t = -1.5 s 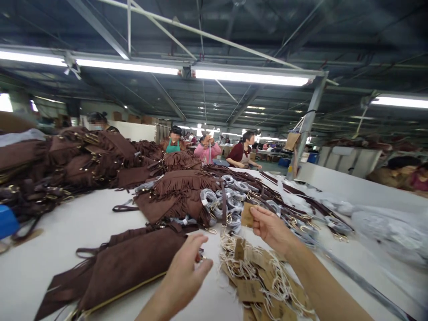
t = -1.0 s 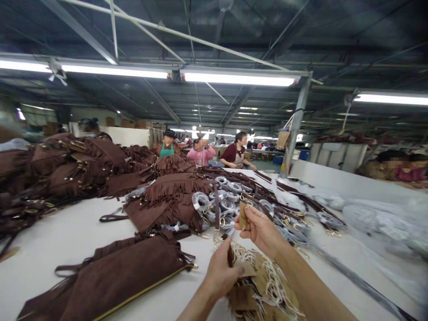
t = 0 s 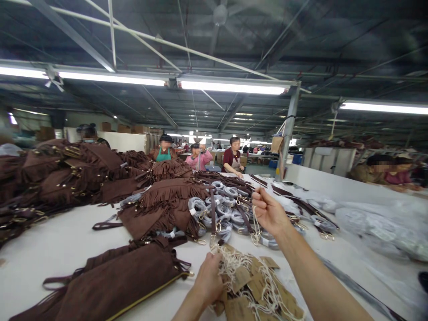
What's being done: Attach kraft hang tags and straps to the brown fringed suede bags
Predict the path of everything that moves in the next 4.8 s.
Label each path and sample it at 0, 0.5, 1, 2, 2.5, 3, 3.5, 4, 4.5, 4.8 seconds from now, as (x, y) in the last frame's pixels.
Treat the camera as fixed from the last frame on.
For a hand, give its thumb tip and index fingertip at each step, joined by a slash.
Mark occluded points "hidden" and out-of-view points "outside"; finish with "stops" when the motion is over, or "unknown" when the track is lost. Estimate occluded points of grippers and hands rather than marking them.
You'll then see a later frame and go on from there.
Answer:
kraft hang tag with string: (256, 200) (219, 216) (175, 251) outside outside outside outside outside outside outside
brown fringed suede bag: (117, 281) (117, 281) (117, 281) (128, 286) (133, 285) (130, 287) (130, 284) (131, 281) (133, 281) (133, 286)
left hand: (220, 278)/(226, 265) (207, 260)/(213, 263) outside outside outside outside outside outside outside outside
right hand: (256, 187)/(256, 191) (217, 207)/(217, 211) (175, 244)/(178, 248) outside outside outside outside outside outside outside

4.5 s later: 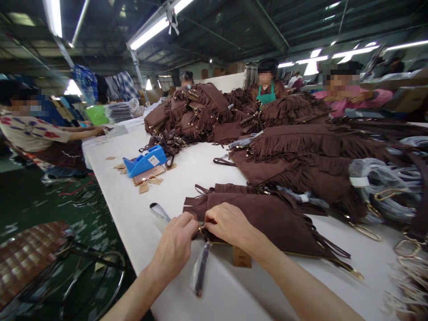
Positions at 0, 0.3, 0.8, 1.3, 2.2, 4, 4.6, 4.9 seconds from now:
kraft hang tag with string: (241, 257) (243, 272) (245, 274) (244, 273) (223, 260) hidden (228, 252) (228, 255)
brown fringed suede bag: (264, 221) (262, 224) (258, 226) (261, 227) (273, 234) stops
left hand: (190, 229)/(196, 239) (193, 242)/(201, 247) (199, 258)/(206, 255) (196, 243)/(200, 251) (200, 230)/(204, 230) (203, 229)/(198, 234) (210, 229)/(207, 234) (205, 230)/(204, 231)
right hand: (209, 223)/(210, 227) (206, 233)/(209, 239) (208, 242)/(206, 247) (208, 240)/(208, 249) (205, 228)/(204, 234) (209, 224)/(212, 224) (210, 223)/(214, 224) (210, 226)/(214, 228)

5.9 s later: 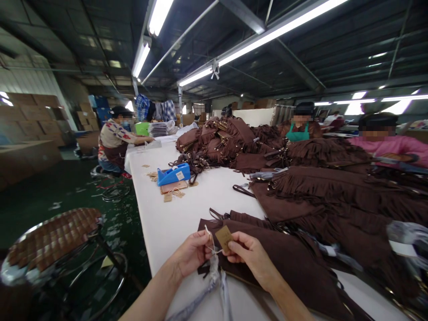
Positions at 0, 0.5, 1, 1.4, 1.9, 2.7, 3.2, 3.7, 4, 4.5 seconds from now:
kraft hang tag with string: (225, 239) (220, 248) (194, 234) (187, 229) (179, 223) stops
brown fringed suede bag: (284, 259) (284, 259) (284, 259) (280, 266) (238, 224) (208, 194) stops
brown fringed suede bag: (314, 214) (314, 214) (314, 214) (314, 214) (314, 214) (307, 210) (295, 237) (290, 278) (285, 259) (289, 265)
left hand: (212, 237)/(208, 241) (212, 242)/(217, 236) (188, 234)/(183, 237) (174, 247)/(179, 234) unknown
right hand: (226, 244)/(225, 247) (226, 250)/(223, 258) (229, 239)/(228, 249) (250, 278)/(233, 258) unknown

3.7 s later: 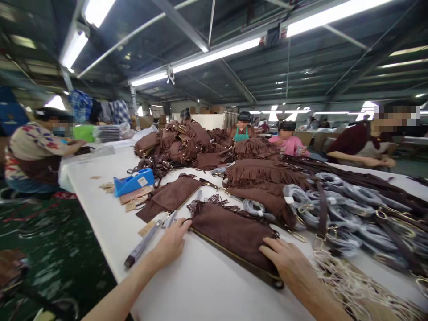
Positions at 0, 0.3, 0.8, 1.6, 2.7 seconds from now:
brown fringed suede bag: (233, 234) (229, 222) (230, 224) (234, 216) (232, 216)
left hand: (180, 241)/(192, 227) (179, 230)/(190, 224) (182, 226)/(194, 223) (193, 231)/(195, 234) (200, 233)/(215, 226)
right hand: (275, 255)/(261, 253) (241, 237)/(230, 239) (192, 236)/(187, 237) (294, 241)/(286, 246) (238, 238)/(227, 224)

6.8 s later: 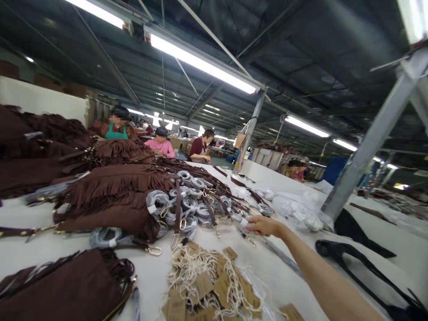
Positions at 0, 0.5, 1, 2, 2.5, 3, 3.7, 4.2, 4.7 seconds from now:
brown fringed suede bag: (67, 290) (67, 290) (67, 290) (67, 290) (67, 290) outside outside outside outside
coiled plastic-wrapped strap: (245, 226) (209, 250) (187, 277) outside hidden outside outside hidden hidden
right hand: (243, 229)/(245, 232) (247, 275)/(248, 270) unknown

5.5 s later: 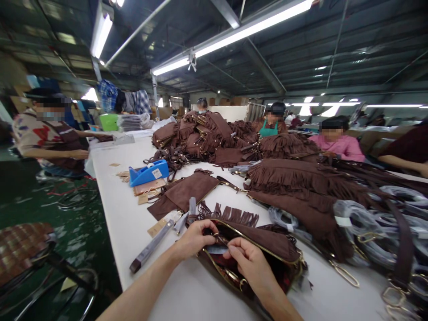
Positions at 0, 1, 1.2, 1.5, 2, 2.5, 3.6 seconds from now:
brown fringed suede bag: (254, 250) (266, 258) (270, 259) (264, 254) (270, 258) stops
left hand: (215, 242)/(218, 236) (228, 269)/(231, 277) (243, 285)/(243, 288) (242, 275)/(237, 276) (245, 279)/(236, 280) (240, 274)/(237, 274) (237, 276)/(238, 279)
right hand: (228, 246)/(227, 251) (247, 255)/(242, 257) (255, 253)/(248, 256) (275, 249)/(256, 244) (252, 256)/(242, 256) (250, 268)/(244, 266) (244, 269)/(241, 283)

